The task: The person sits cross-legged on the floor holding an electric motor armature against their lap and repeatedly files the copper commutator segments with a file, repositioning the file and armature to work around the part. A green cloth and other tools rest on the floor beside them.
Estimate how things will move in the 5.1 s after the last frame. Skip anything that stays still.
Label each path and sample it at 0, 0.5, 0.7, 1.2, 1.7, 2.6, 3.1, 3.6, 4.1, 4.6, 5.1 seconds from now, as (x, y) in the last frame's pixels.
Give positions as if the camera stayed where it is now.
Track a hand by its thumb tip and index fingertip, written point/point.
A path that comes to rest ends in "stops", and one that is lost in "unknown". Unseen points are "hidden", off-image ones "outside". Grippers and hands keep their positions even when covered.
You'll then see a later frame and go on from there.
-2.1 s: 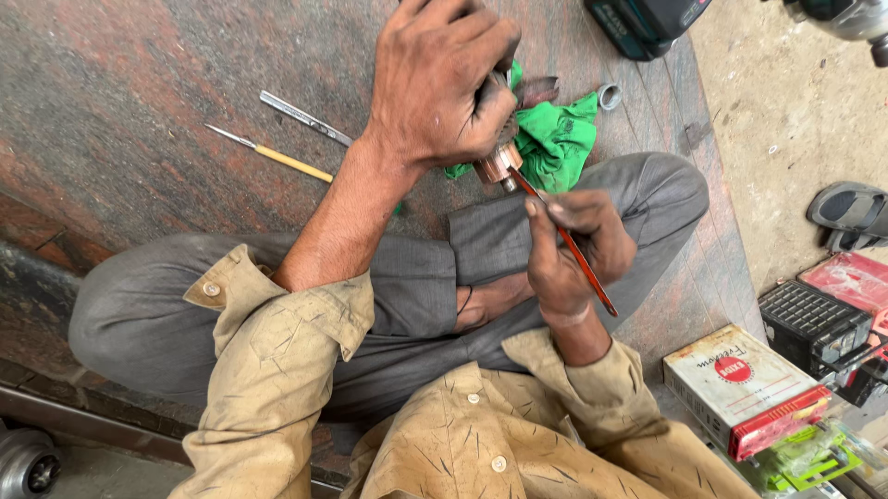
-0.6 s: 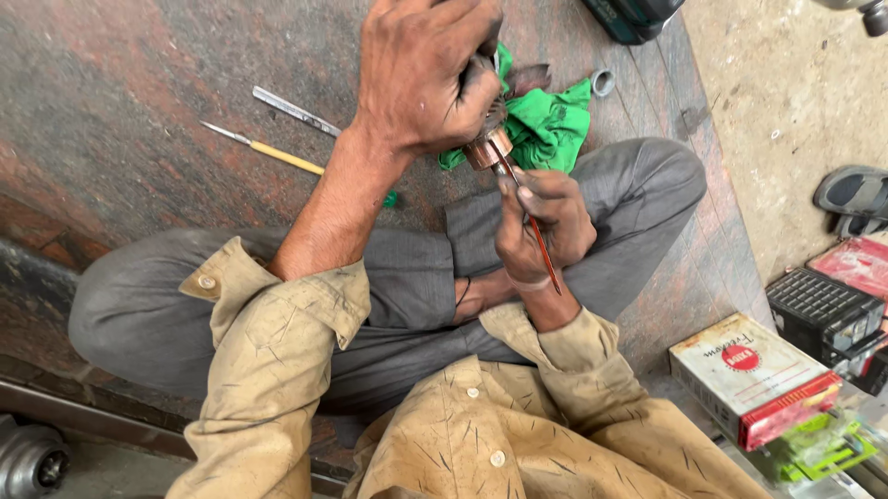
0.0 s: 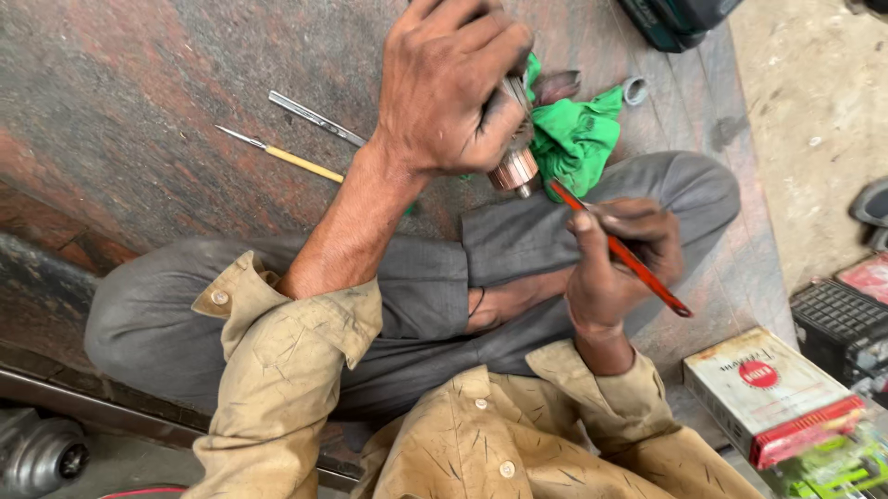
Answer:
motor armature with copper commutator: (493, 105) (485, 105) (486, 103) (482, 103) (480, 92) stops
thin red file blade: (620, 251) (600, 257) (589, 268) (565, 261) (555, 236) (566, 253) (593, 249) (576, 234) (560, 260) (563, 255) (561, 251)
left hand: (503, 99)/(505, 56) (511, 129)/(511, 79) (499, 127)/(515, 65) (515, 96)/(530, 46) (520, 88)/(527, 37) (527, 89)/(526, 41) (517, 90)/(529, 39) (519, 89)/(531, 43) (528, 92)/(538, 36) stops
right hand: (586, 216)/(615, 229) (559, 219)/(591, 231) (548, 221)/(582, 242) (537, 211)/(562, 239) (529, 191)/(553, 215) (537, 199)/(558, 221) (556, 209)/(587, 228) (544, 188)/(572, 209) (531, 207)/(549, 228) (537, 203)/(554, 228) (538, 200)/(556, 224)

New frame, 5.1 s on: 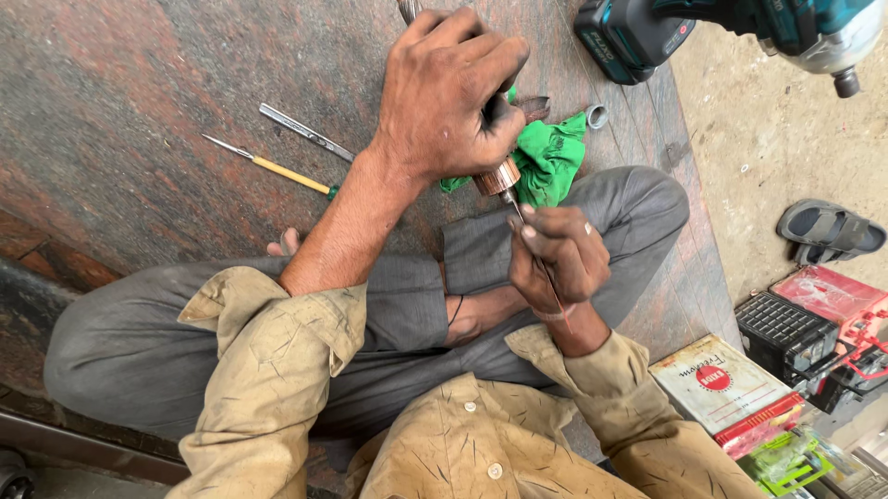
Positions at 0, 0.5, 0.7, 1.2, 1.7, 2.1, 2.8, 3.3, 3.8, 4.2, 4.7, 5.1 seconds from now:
thin red file blade: (538, 259) (536, 253) (525, 249) (515, 243) (566, 248) (559, 261) (555, 258) (545, 239) (556, 243) (556, 222) (576, 245) (569, 250)
left hand: (505, 112)/(513, 62) (502, 108)/(508, 63) (502, 111)/(500, 72) (492, 108)/(493, 74) (497, 111)/(498, 72) (498, 105)/(497, 78) (503, 108)/(505, 66) stops
right hand: (515, 212)/(533, 233) (514, 217)/(532, 238) (504, 205)/(520, 230) (502, 211)/(508, 227) (534, 215)/(563, 229) (523, 215)/(553, 240) (520, 207)/(543, 226) (520, 197)/(546, 219) (524, 199)/(550, 216) (531, 183)/(552, 200) (536, 210)/(565, 225) (530, 203)/(560, 226)

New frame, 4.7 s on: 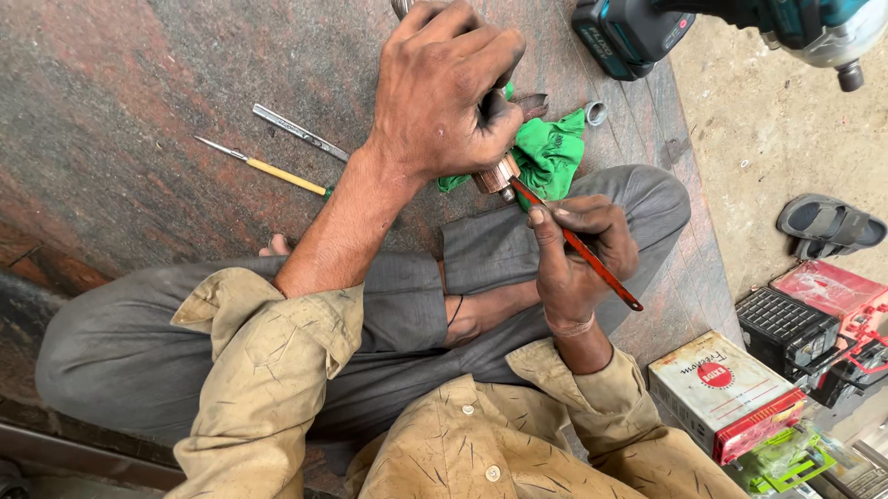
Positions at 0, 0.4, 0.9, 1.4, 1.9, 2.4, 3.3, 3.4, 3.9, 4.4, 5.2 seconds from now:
thin red file blade: (576, 244) (569, 249) (551, 244) (555, 244) (540, 249) (537, 250) (552, 252) (532, 239) (544, 256) (580, 266) (550, 253)
left hand: (493, 101)/(497, 70) (492, 98)/(501, 67) (485, 94)/(488, 68) (497, 94)/(496, 59) (505, 101)/(504, 55) (500, 98)/(500, 61) (501, 102)/(501, 60) (501, 98)/(502, 61) (515, 110)/(513, 56) (501, 123)/(512, 73) (485, 121)/(502, 76)
right hand: (535, 209)/(564, 224) (529, 202)/(559, 225) (522, 195)/(542, 217) (524, 199)/(549, 217) (519, 203)/(538, 227) (512, 204)/(528, 223) (524, 209)/(545, 228) (515, 202)/(533, 225) (523, 220)/(542, 241) (550, 235)/(580, 250) (518, 210)/(544, 231)

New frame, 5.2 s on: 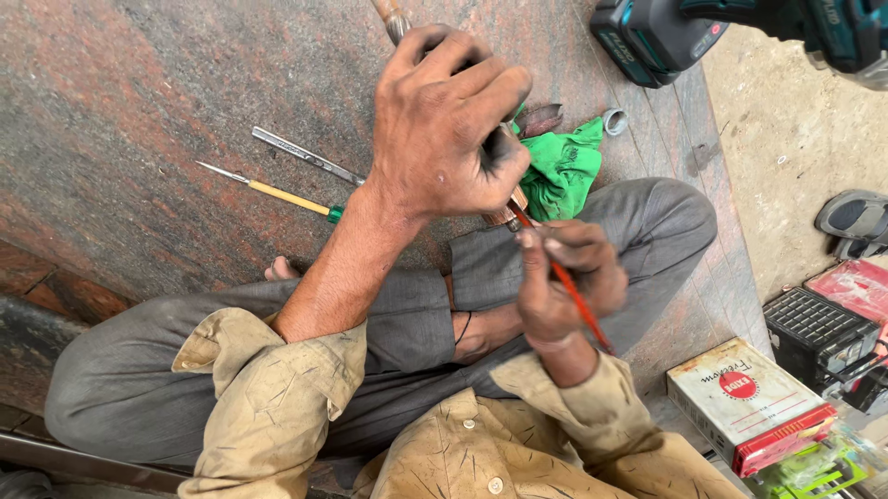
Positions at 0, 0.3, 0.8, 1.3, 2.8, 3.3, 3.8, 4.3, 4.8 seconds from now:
thin red file blade: (562, 274) (560, 285) (550, 290) (545, 280) (590, 296) (574, 305) (554, 290) (546, 282) (540, 267)
left hand: (493, 140)/(511, 93) (494, 139)/(513, 90) (491, 136)/(505, 93) (492, 135)/(503, 94) (491, 172)/(496, 126) (528, 143)/(523, 103) (523, 129)/(510, 95) stops
right hand: (529, 228)/(556, 251) (531, 239)/(556, 263) (524, 245)/(535, 259) (519, 243)/(532, 257) (541, 258)/(571, 270) (535, 250)/(563, 273) (528, 246)/(550, 273) (520, 236)/(538, 256) (520, 230)/(537, 254)

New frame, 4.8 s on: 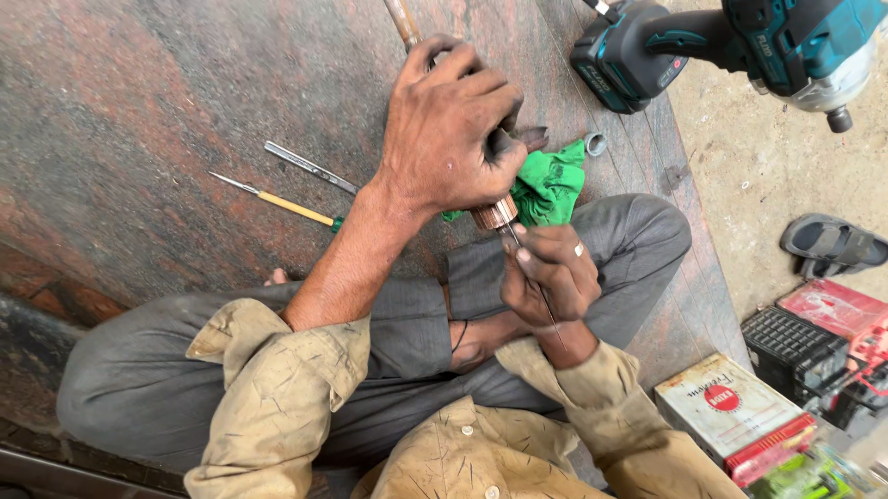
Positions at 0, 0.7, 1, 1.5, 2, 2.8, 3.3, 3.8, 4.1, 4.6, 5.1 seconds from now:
thin red file blade: (531, 274) (555, 268) (566, 283) (541, 288) (530, 292) (561, 292) (564, 287) (540, 271) (555, 276) (561, 285) (570, 290)
right hand: (512, 241)/(529, 262) (525, 238)/(549, 250) (533, 245)/(557, 264) (513, 245)/(533, 264) (512, 253)/(521, 266) (529, 250)/(556, 267) (528, 243)/(556, 265) (512, 234)/(535, 253) (522, 237)/(548, 257) (524, 241)/(554, 264) (533, 250)/(558, 263)

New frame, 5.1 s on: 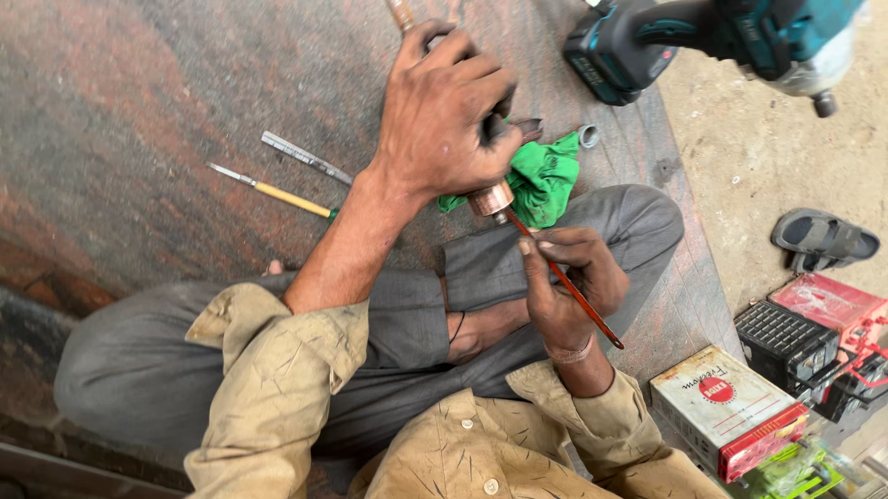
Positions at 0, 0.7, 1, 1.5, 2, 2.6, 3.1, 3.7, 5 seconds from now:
thin red file blade: (565, 279) (560, 280) (559, 280) (558, 279) (546, 270) (530, 274) (523, 269) hidden hidden
left hand: (514, 129)/(491, 106) (515, 129)/(495, 105) (513, 133)/(495, 106) (510, 131)/(498, 104) (505, 128)/(493, 104) (506, 132)/(491, 108) (501, 135)/(487, 111) (694, 373)/(685, 330) (581, 393)/(563, 281)
right hand: (528, 241)/(553, 253) (522, 238)/(548, 255) (520, 237)/(547, 255) (521, 233)/(548, 253) (514, 226)/(537, 247) (505, 231)/(523, 251) (505, 232)/(520, 246) (515, 191)/(534, 209) (475, 172)/(500, 180)

